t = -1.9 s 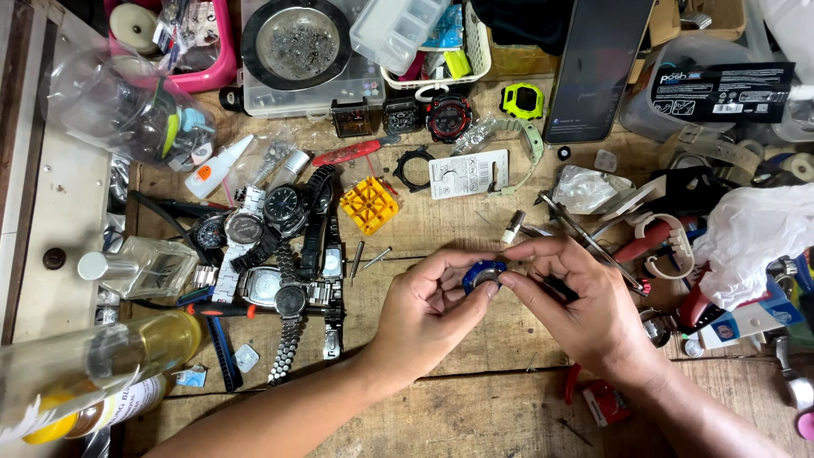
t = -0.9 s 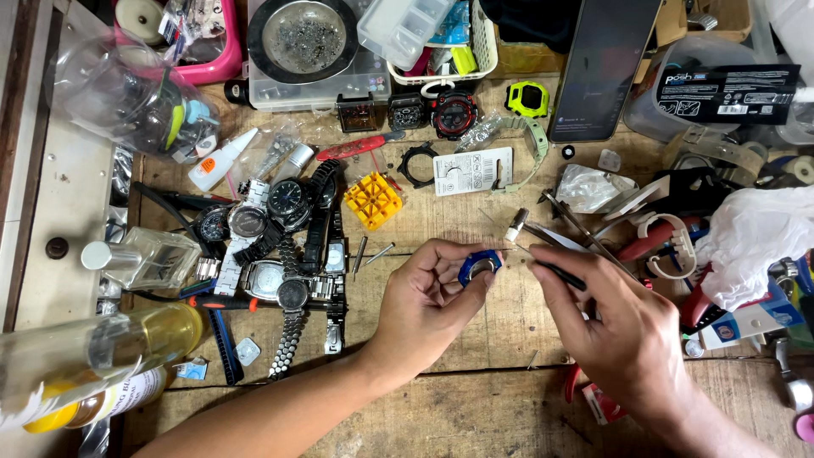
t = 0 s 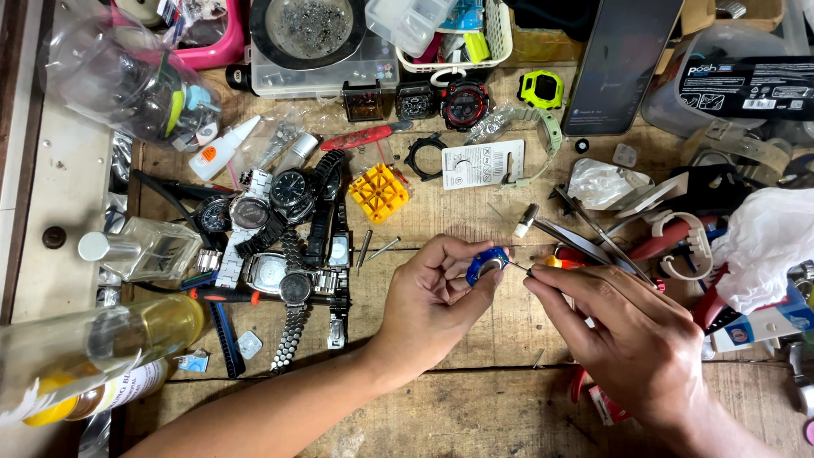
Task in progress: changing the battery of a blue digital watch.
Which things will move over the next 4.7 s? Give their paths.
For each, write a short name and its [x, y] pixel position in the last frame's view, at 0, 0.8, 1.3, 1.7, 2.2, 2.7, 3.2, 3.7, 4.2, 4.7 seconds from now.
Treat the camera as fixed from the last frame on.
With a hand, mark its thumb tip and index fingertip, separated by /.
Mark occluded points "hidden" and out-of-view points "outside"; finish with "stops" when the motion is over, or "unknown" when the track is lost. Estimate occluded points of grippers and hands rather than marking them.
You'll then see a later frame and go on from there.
small black screwdriver: [544, 277] [543, 277] [539, 276] [537, 282] [536, 280] [537, 285] [539, 287] [538, 285] [537, 288] [551, 297]
right hand: [531, 282]/[540, 277] [532, 281]/[539, 276] [528, 290]/[535, 268] [527, 290]/[539, 276] [523, 292]/[535, 269] [522, 295]/[534, 279] [523, 296]/[542, 272] [521, 291]/[545, 296] [525, 299]/[544, 293] [533, 296]/[544, 308]

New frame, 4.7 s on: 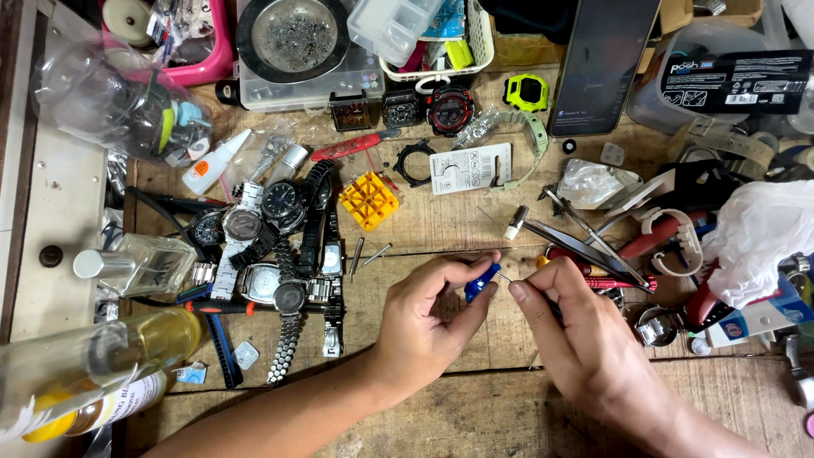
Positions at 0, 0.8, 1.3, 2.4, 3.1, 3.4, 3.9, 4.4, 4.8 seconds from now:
small black screwdriver: [539, 298] [533, 296] [535, 294] [526, 297] [516, 287] [534, 300] [539, 300] [512, 287] [544, 293]
left hand: [494, 291]/[488, 272] [489, 288]/[485, 269] [486, 290]/[484, 274] [490, 289]/[486, 270] [491, 294]/[487, 275] [492, 290]/[488, 276] [491, 293]/[486, 276] [493, 296]/[492, 278] [491, 290]/[491, 251]
right hand: [522, 297]/[534, 309] [513, 304]/[523, 293] [517, 292]/[530, 311] [507, 304]/[528, 297] [520, 279]/[536, 310] [511, 303]/[525, 296] [515, 292]/[534, 310] [517, 285]/[541, 316] [513, 293]/[511, 265]

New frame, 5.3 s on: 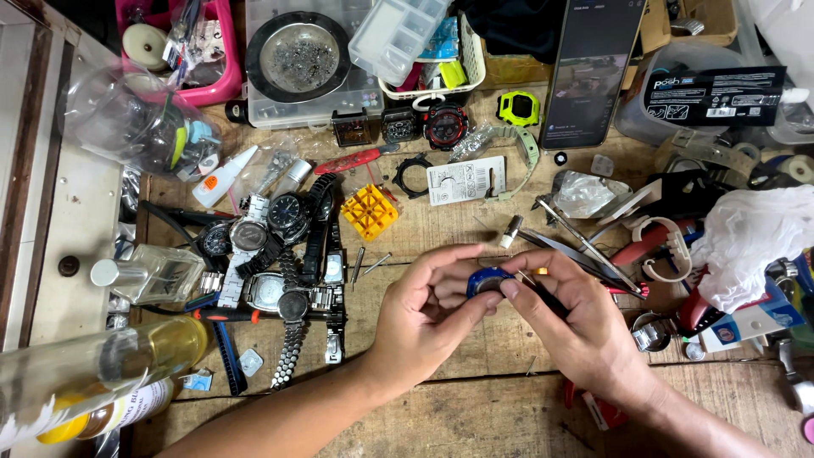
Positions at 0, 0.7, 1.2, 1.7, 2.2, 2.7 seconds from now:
blue watch case: [490, 282] [488, 274] [491, 269] [495, 274] [487, 263] [379, 197]
left hand: [493, 306]/[483, 251] [479, 295]/[469, 238] [480, 297]/[479, 250] [484, 300]/[483, 263] [480, 297]/[474, 261] [382, 231]/[367, 191]
right hand: [508, 287]/[501, 271] [501, 306]/[513, 275] [503, 292]/[520, 266] [497, 299]/[509, 253] [498, 298]/[512, 236] [658, 249]/[645, 237]

